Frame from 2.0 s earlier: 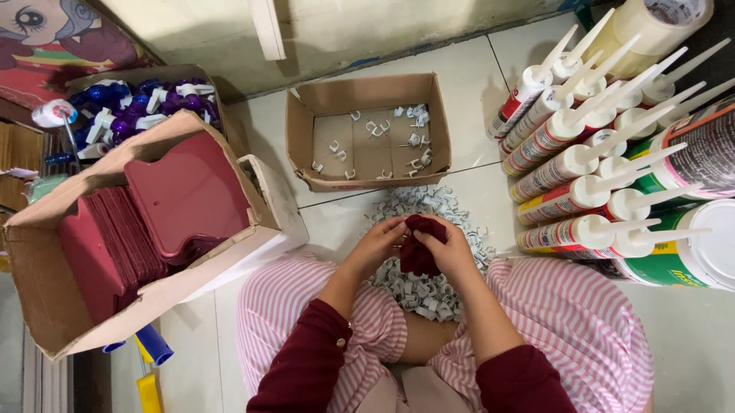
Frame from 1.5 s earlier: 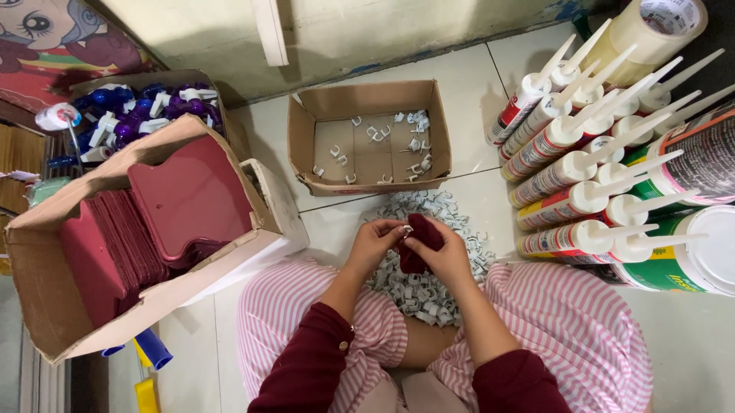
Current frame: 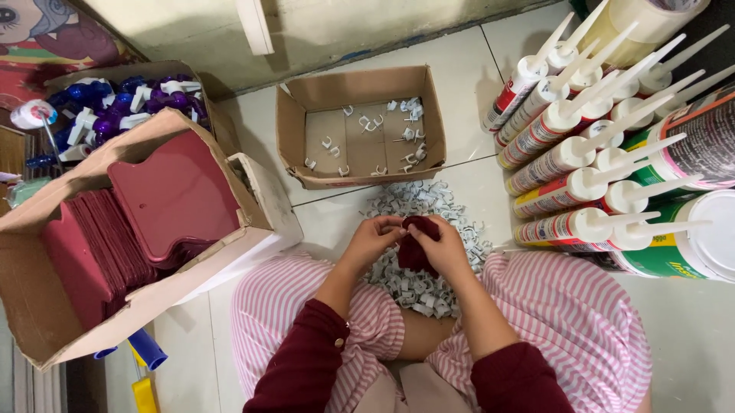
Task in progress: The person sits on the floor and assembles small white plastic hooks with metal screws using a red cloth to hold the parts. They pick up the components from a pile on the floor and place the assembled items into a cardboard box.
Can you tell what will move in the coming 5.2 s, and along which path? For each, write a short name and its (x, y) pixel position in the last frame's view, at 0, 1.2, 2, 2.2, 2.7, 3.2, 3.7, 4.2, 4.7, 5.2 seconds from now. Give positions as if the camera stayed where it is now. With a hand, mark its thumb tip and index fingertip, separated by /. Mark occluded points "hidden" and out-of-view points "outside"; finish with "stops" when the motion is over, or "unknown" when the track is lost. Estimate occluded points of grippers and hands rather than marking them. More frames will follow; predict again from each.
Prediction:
dark red cloth: (417, 242) (414, 225) (439, 222) (436, 226) (420, 230) (416, 231) (408, 235) (422, 223) (410, 237) (406, 232)
small white plastic clip: (404, 231) (390, 224) (392, 124) hidden hidden hidden hidden hidden hidden hidden
small white plastic clip: hidden hidden hidden hidden hidden (388, 221) (396, 224) (397, 225) (403, 227) (394, 222)
left hand: (405, 232)/(405, 224) (389, 212)/(397, 223) (390, 155)/(384, 149) (371, 192)/(363, 191) (378, 269)/(367, 263) (384, 216)/(391, 221) (397, 227)/(408, 227) (397, 228)/(403, 230) stops
right hand: (410, 227)/(413, 225) (405, 226)/(420, 209) (436, 205)/(436, 207) (434, 210)/(434, 211) (414, 218)/(420, 216) (404, 222)/(417, 215) (401, 221)/(402, 221) (411, 220)/(422, 211) (411, 230)/(406, 221) (401, 233)/(402, 211)

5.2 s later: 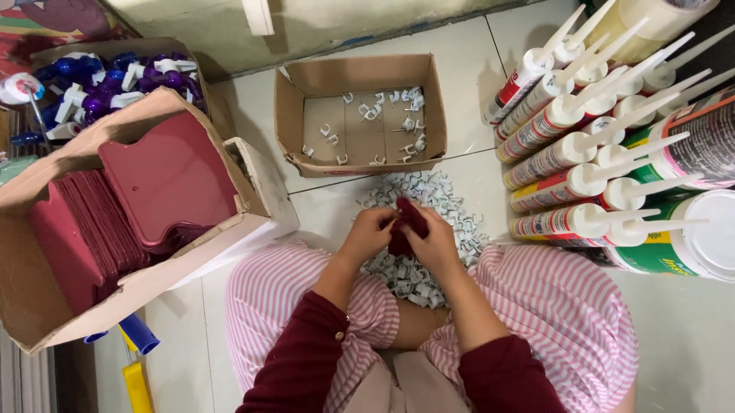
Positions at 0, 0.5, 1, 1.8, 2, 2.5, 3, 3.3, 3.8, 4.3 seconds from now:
dark red cloth: (407, 225) (430, 217) (413, 229) (440, 214) (433, 214) (425, 214) (409, 232) (414, 233) (418, 230) (416, 226)
small white plastic clip: (395, 215) (406, 228) (399, 221) hidden hidden hidden hidden hidden hidden hidden
small white plastic clip: hidden hidden hidden hidden hidden (386, 221) (393, 224) (396, 224) (397, 209) (400, 214)
left hand: (397, 220)/(401, 226) (398, 225)/(404, 232) (400, 225)/(408, 231) (369, 215)/(365, 202) (358, 225)/(353, 211) (383, 222)/(386, 219) (395, 223)/(396, 217) (394, 219)/(397, 215) (389, 204)/(398, 201) (401, 215)/(404, 226)
right hand: (401, 226)/(403, 204) (436, 208)/(441, 197) (414, 220)/(414, 218) (447, 196)/(441, 206) (435, 202)/(433, 206) (422, 211)/(426, 207) (409, 236)/(407, 224) (412, 231)/(410, 223) (413, 234)/(414, 213) (414, 224)/(410, 208)

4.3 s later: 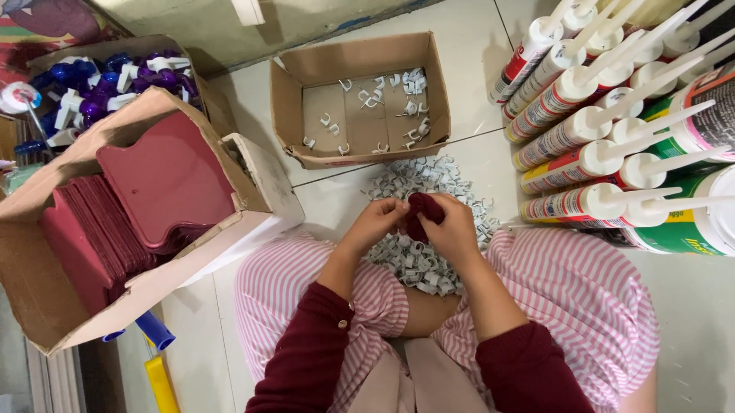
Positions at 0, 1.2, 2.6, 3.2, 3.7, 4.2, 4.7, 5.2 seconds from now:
dark red cloth: (421, 215) (433, 213) (443, 201) (434, 210) (428, 213) (412, 221) (420, 217) (427, 212)
left hand: (406, 205)/(411, 216) (399, 195)/(399, 217) (393, 168)/(380, 174) (394, 245)/(384, 244) (392, 239)/(392, 221) (403, 207)/(407, 201) stops
right hand: (420, 213)/(416, 197) (438, 197)/(433, 197) (445, 191)/(445, 186) (434, 202)/(439, 191) (426, 209)/(434, 195) (411, 223)/(413, 205) (421, 216)/(417, 204) (420, 215)/(423, 206)

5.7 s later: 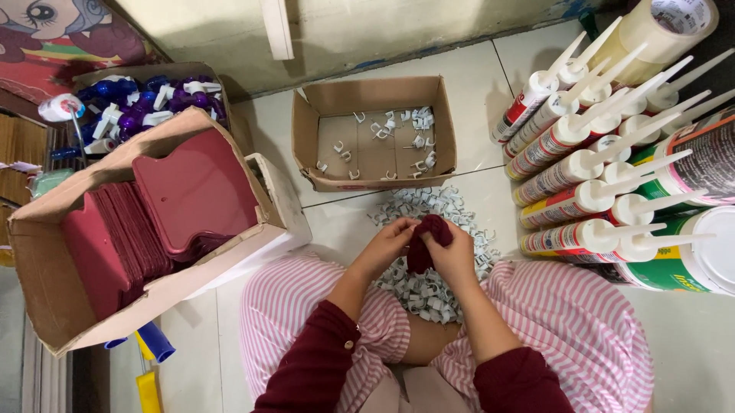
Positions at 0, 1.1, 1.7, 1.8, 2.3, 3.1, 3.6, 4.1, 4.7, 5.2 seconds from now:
dark red cloth: (425, 241) (427, 242) (435, 249) (432, 246) (424, 240) (421, 261) (423, 260) (435, 247) (433, 246) (447, 235)
small white plastic clip: (413, 227) (417, 223) (427, 236) (426, 234) (414, 222) (413, 234) (418, 225) (402, 215) (417, 227) (405, 154)
left hand: (413, 225)/(422, 226) (414, 227)/(421, 198) (419, 236)/(433, 215) (418, 235)/(432, 212) (400, 221)/(403, 196) (415, 241)/(430, 225) (412, 231)/(425, 216) (400, 221)/(410, 205) (415, 235)/(428, 217) (392, 179)/(390, 153)
right hand: (422, 235)/(425, 227) (422, 237)/(423, 229) (432, 245)/(432, 243) (434, 240)/(431, 238) (422, 243)/(428, 228) (418, 257)/(424, 260) (416, 255)/(424, 259) (432, 246)/(430, 231) (439, 250)/(435, 234) (451, 228)/(456, 217)

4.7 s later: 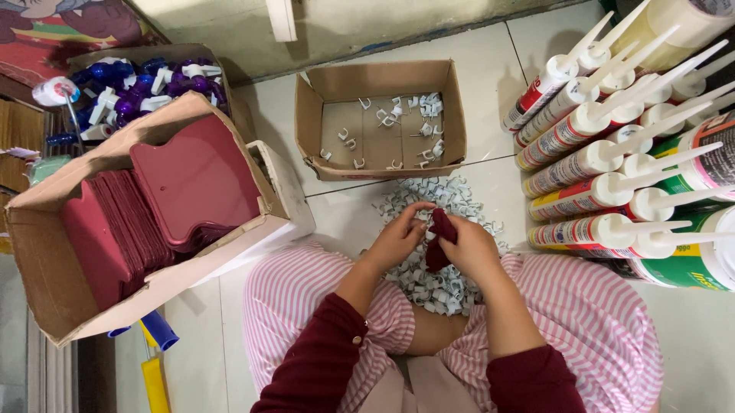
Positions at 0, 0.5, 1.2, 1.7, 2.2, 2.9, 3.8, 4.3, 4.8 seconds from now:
dark red cloth: (439, 237) (453, 226) (443, 236) (425, 239) (433, 233) (435, 231) (442, 230) (428, 232) (455, 220)
small white plastic clip: (423, 218) (411, 142) hidden hidden hidden hidden hidden hidden hidden
small white plastic clip: hidden hidden hidden (406, 216) (421, 216) (421, 224) (424, 232) (415, 219) (414, 230)
left hand: (421, 225)/(434, 207) (397, 169)/(394, 141) (395, 223)/(393, 218) (420, 221)/(408, 213) (416, 220)/(423, 212) (419, 229)/(425, 227) (423, 226)/(426, 233) (414, 217)/(424, 227) (412, 219)/(421, 227)
right hand: (445, 241)/(441, 225) (458, 219)/(463, 207) (442, 233)/(448, 219) (422, 242)/(421, 224) (432, 228)/(435, 217) (438, 229)/(441, 220) (447, 222)/(449, 217) (427, 230)/(429, 211) (469, 211)/(467, 208)

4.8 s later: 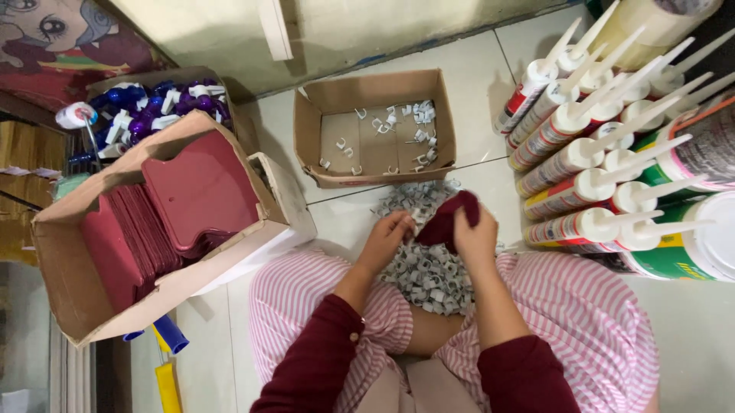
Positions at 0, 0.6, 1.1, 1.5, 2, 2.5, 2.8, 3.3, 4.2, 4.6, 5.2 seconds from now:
dark red cloth: (448, 219) (467, 212) (452, 225) (428, 243) (426, 249) (423, 247) (435, 241) (418, 247) (418, 252) (429, 255) (414, 257)
small white plastic clip: hidden hidden (413, 229) (404, 236) (413, 240) (411, 238) (410, 247) (408, 235) (406, 237) (405, 238) (400, 243)
left hand: (407, 219)/(416, 227) (402, 216)/(407, 211) (411, 231)/(409, 226) (412, 241)/(416, 234) (412, 249)/(418, 244) (411, 247)/(413, 245) (410, 250)/(414, 251) (406, 237)/(413, 244) (403, 240)/(412, 246) (401, 235)/(403, 254) (396, 228)/(397, 247)
right hand: (461, 210)/(460, 208) (486, 192)/(477, 195) (460, 206)/(455, 211) (424, 242)/(432, 234) (426, 248)/(426, 232) (419, 250)/(425, 233) (440, 234)/(444, 230) (417, 247)/(417, 232) (417, 256)/(416, 236) (424, 251)/(420, 249) (406, 249)/(401, 236)

